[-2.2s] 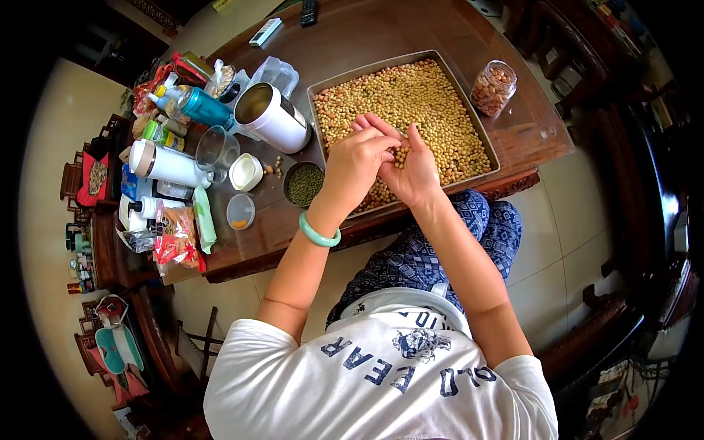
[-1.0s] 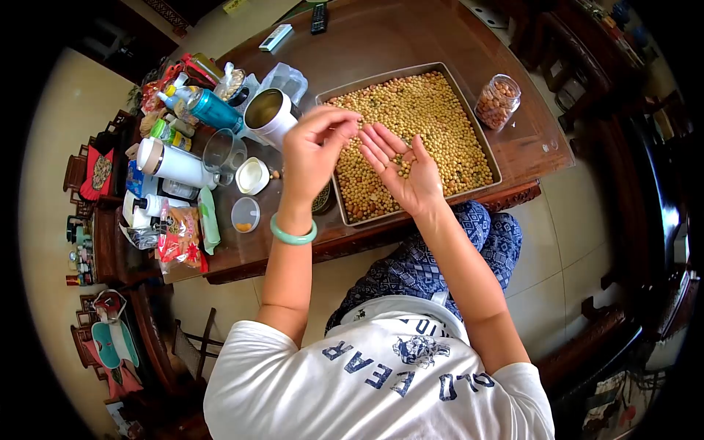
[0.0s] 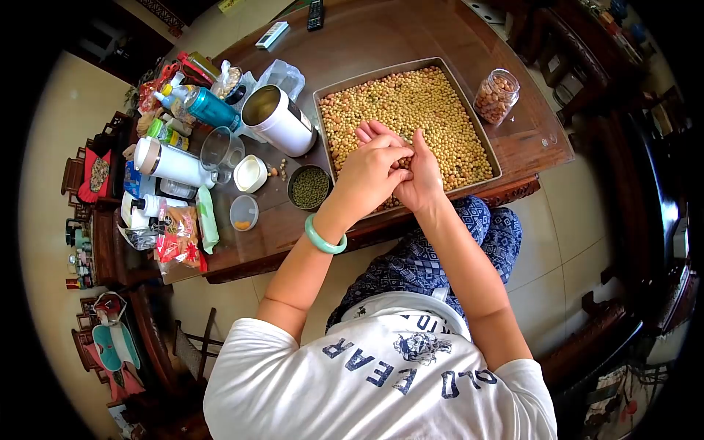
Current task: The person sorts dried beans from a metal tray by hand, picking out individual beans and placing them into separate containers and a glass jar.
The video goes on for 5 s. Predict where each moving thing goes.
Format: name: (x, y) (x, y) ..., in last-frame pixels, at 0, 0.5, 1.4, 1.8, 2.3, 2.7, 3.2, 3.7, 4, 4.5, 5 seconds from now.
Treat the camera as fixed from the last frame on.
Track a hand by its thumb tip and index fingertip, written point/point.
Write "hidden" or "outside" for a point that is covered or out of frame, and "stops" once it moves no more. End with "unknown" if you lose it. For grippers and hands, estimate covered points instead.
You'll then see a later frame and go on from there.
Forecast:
orange snack piece: (242, 224) (242, 224) (242, 224) (242, 224) (242, 224) (242, 224) (241, 223) (228, 209) (353, 387) (393, 413) hidden
small bunch of yellow soybeans: hidden hidden (383, 149) (365, 135) (255, 101) hidden hidden hidden hidden hidden hidden
left hand: (403, 174)/(411, 153) (407, 171)/(411, 160) (382, 130)/(389, 127) (336, 119)/(369, 93) (204, 81)/(246, 59) (204, 142)/(204, 135) (233, 231)/(233, 220) (224, 218)/(220, 208) (369, 358)/(336, 377) (399, 224)/(346, 187) (394, 164)/(402, 155)

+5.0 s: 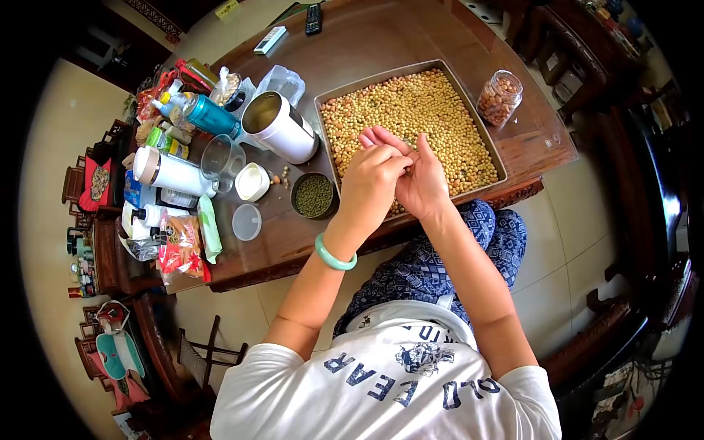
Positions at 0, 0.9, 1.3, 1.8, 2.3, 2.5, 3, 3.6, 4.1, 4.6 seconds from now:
left hand: (399, 170)/(407, 161) (372, 142)/(372, 136) (241, 108)/(243, 101) (384, 169)/(386, 162) (389, 162)/(387, 157) (394, 160)/(390, 155) (395, 160)/(395, 152) (262, 100)/(259, 98) (271, 147)/(299, 106) (359, 141)/(380, 115)

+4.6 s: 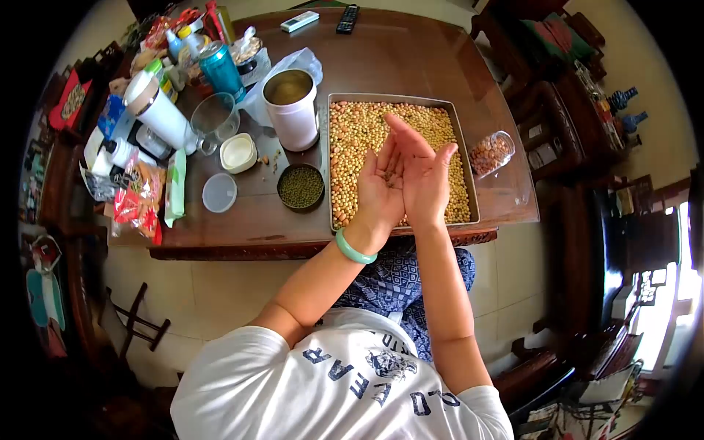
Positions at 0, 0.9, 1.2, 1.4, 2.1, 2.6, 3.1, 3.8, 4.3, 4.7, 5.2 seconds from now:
handful of green mung beans: (389, 179) (325, 187) (283, 185) hidden hidden hidden hidden hidden hidden hidden hidden
left hand: (366, 150)/(394, 134) (290, 157)/(331, 137) (236, 159)/(298, 136) (240, 164)/(307, 144) (301, 178)/(300, 162) (311, 186)/(319, 176) (311, 187)/(321, 180) (344, 151)/(353, 138) (343, 155)/(356, 145) (349, 156)/(353, 152) (350, 149)/(352, 150)
right hand: (457, 142)/(392, 123) (396, 154)/(386, 130) (411, 152)/(395, 136) (419, 158)/(404, 143) (366, 204)/(366, 191) (367, 192)/(365, 188) (340, 190)/(342, 182) (399, 159)/(387, 165) (436, 166)/(422, 158) (437, 167)/(427, 159) (545, 127)/(528, 128)

